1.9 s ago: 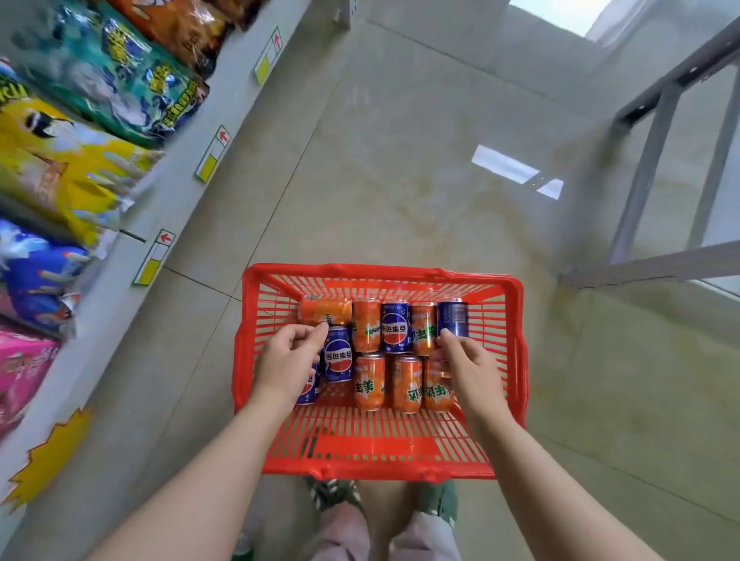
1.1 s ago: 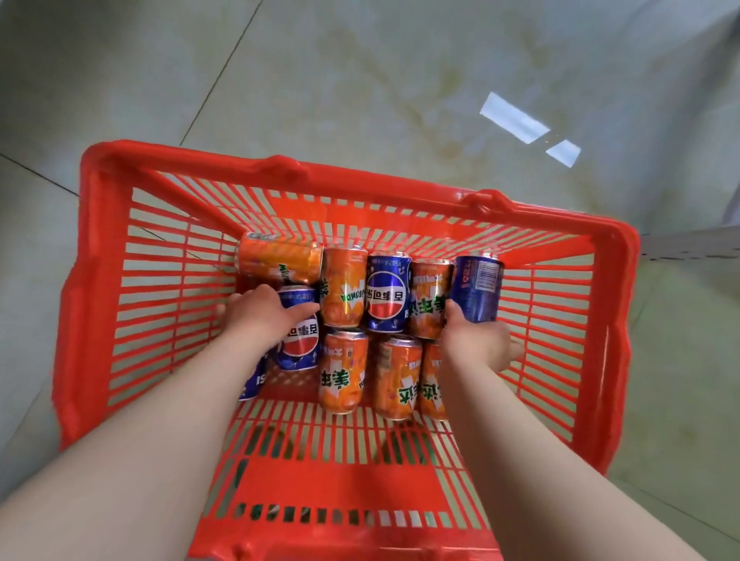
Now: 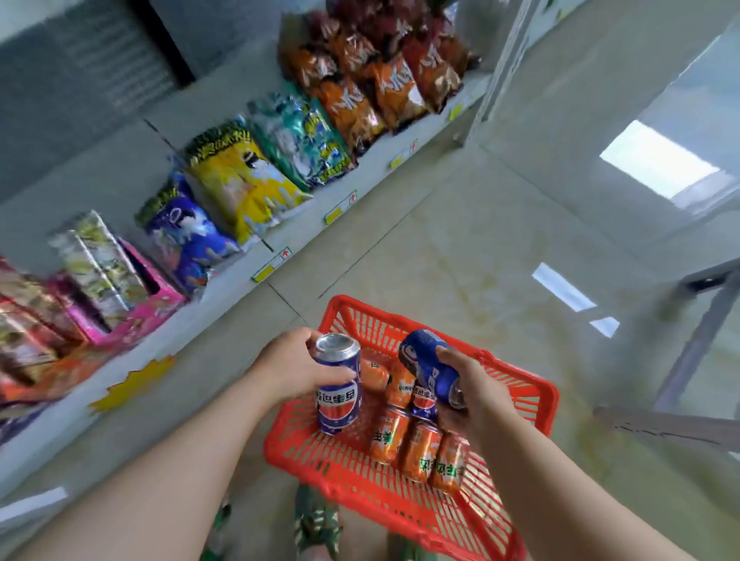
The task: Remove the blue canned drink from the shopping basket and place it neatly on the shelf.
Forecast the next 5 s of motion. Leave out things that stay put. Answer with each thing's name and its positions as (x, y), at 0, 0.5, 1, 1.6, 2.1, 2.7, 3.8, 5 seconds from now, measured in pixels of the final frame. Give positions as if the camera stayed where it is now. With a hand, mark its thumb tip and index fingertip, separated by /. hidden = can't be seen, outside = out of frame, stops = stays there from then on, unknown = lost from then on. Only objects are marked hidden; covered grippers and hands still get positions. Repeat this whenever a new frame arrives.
blue Pepsi can: (338, 385) outside hidden hidden hidden hidden hidden hidden
blue Pepsi can: (434, 368) (196, 307) hidden hidden hidden hidden hidden hidden
left hand: (355, 377)/(331, 350) outside unknown
right hand: (435, 355)/(444, 374) (160, 265)/(216, 306) unknown

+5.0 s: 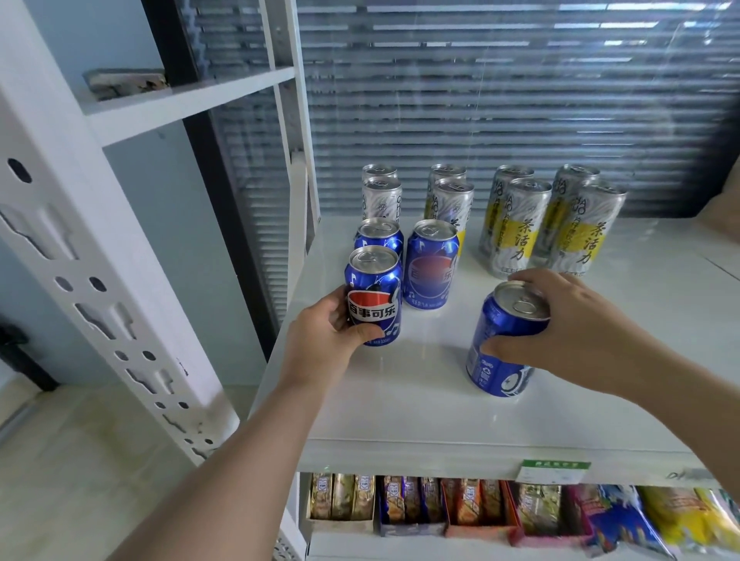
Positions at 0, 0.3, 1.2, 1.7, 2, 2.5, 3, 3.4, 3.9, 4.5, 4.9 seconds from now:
blue Pepsi can: (508, 339) (463, 317) (469, 342) (455, 322) (443, 307) (434, 298) stops
left hand: (377, 335)/(367, 288) (380, 334)/(373, 290) (380, 331)/(365, 286) (381, 332)/(365, 285) (381, 332)/(369, 289) (383, 332)/(373, 291) (384, 332)/(375, 293) (385, 332)/(375, 291) (385, 331)/(359, 284) (390, 335)/(352, 278) (370, 305)/(349, 299)
right hand: (485, 343)/(503, 272) (437, 325)/(470, 271) (452, 399)/(473, 330) (430, 363)/(472, 327) (423, 350)/(458, 291) (422, 335)/(452, 303) (420, 330)/(452, 298) (419, 330)/(454, 301) (424, 328)/(456, 304) (427, 322)/(466, 295) (515, 314)/(510, 322)

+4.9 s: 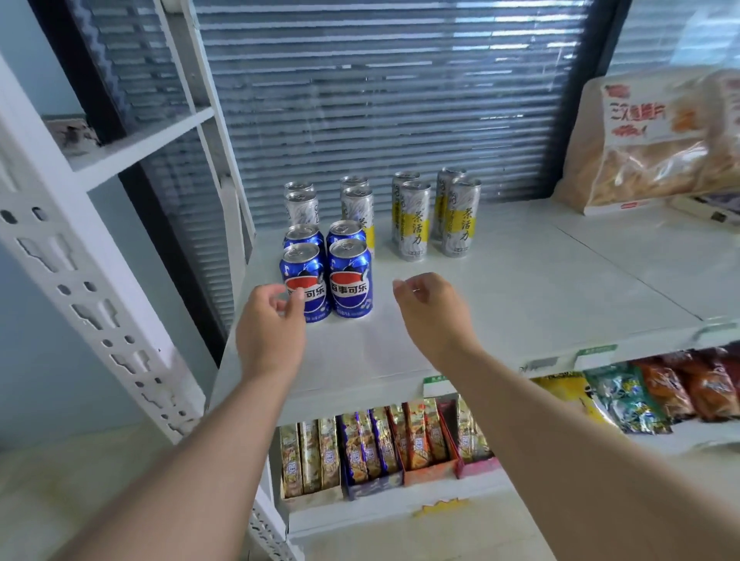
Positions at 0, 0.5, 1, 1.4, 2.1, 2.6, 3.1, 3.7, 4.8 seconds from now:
blue Pepsi can: hidden outside outside outside outside outside outside (682, 445) (311, 323)
blue Pepsi can: hidden hidden outside outside outside outside outside outside (405, 311)
left hand: (299, 287)/(284, 287) (636, 431)/(612, 449) outside outside outside outside outside (717, 426)/(670, 421) (345, 315)/(310, 297)
right hand: (401, 276)/(404, 285) outside outside outside outside outside outside outside (384, 306)/(393, 276)

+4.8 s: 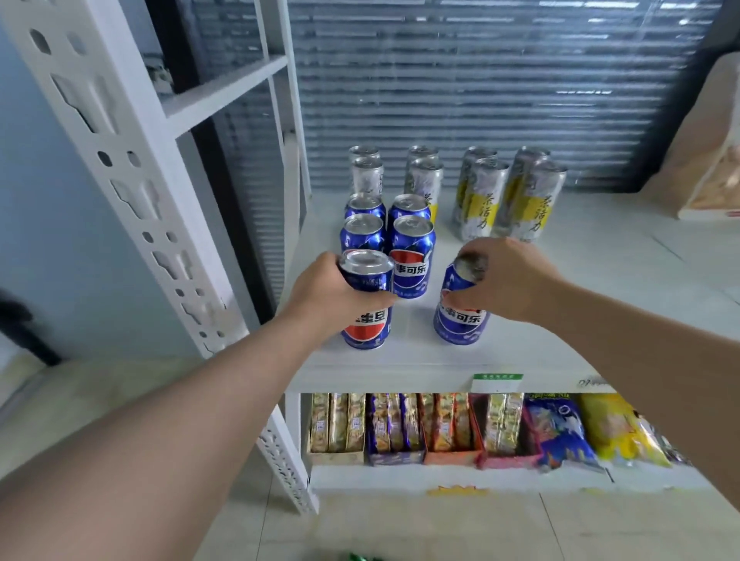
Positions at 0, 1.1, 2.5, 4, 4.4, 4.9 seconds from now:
blue Pepsi can: (367, 300) (368, 338) (360, 296) (361, 286) stops
blue Pepsi can: (462, 301) (465, 302) (464, 302) (417, 295) (416, 289) (416, 288)
left hand: (402, 296)/(367, 272) (382, 363)/(356, 333) (372, 323)/(347, 290) (368, 310)/(345, 276) stops
right hand: (443, 293)/(456, 262) (442, 303)/(454, 265) (443, 302)/(453, 261) (402, 323)/(432, 287) (400, 315)/(432, 283) (397, 315)/(432, 284)

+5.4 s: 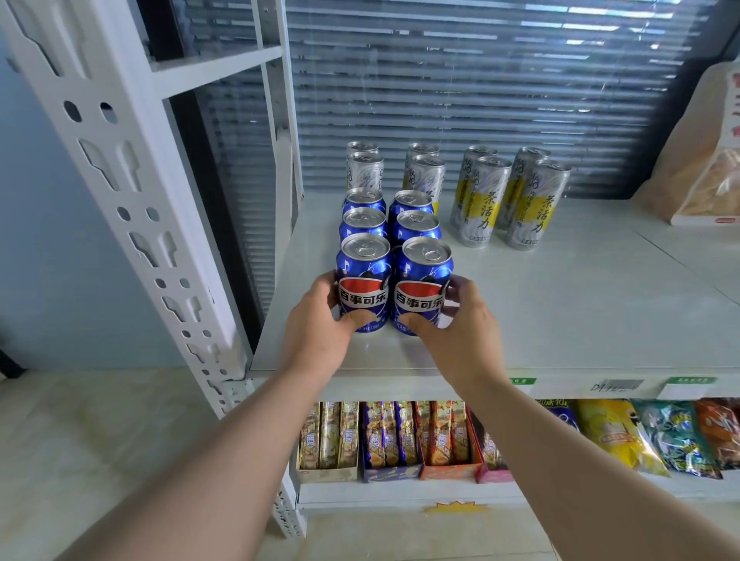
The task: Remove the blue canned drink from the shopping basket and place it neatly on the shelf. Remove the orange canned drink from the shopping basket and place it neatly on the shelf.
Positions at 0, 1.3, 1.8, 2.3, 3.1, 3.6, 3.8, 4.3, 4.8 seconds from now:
blue Pepsi can: (363, 283) hidden hidden hidden hidden hidden hidden (467, 241) (467, 241)
orange Mirinda can: hidden outside outside outside outside outside outside outside (560, 268)
orange Mirinda can: hidden outside outside outside outside outside outside outside (660, 288)
left hand: (372, 311)/(344, 271) outside outside outside outside outside outside outside (589, 296)/(538, 231)
right hand: (404, 314)/(440, 273) outside outside outside outside outside outside outside (652, 256)/(652, 260)

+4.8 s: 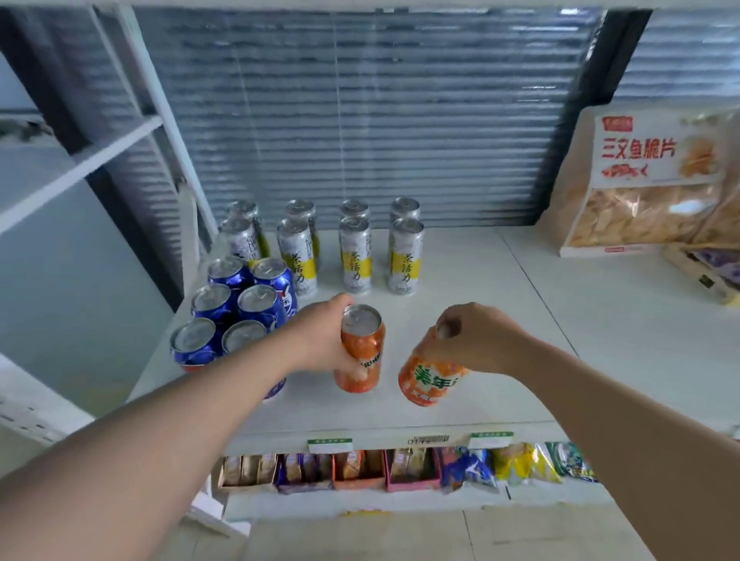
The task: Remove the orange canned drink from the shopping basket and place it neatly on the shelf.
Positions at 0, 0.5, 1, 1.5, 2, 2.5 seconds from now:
orange Mirinda can: (360, 348) (342, 344) (339, 349) (334, 344) stops
orange Mirinda can: (432, 369) (412, 357) stops
left hand: (371, 378)/(358, 306) (350, 376)/(331, 321) (325, 344)/(351, 320) (316, 334)/(355, 310) (353, 325)/(328, 304) (347, 322)/(331, 311)
right hand: (417, 346)/(435, 340) (390, 349)/(405, 330) (383, 355)/(407, 331) stops

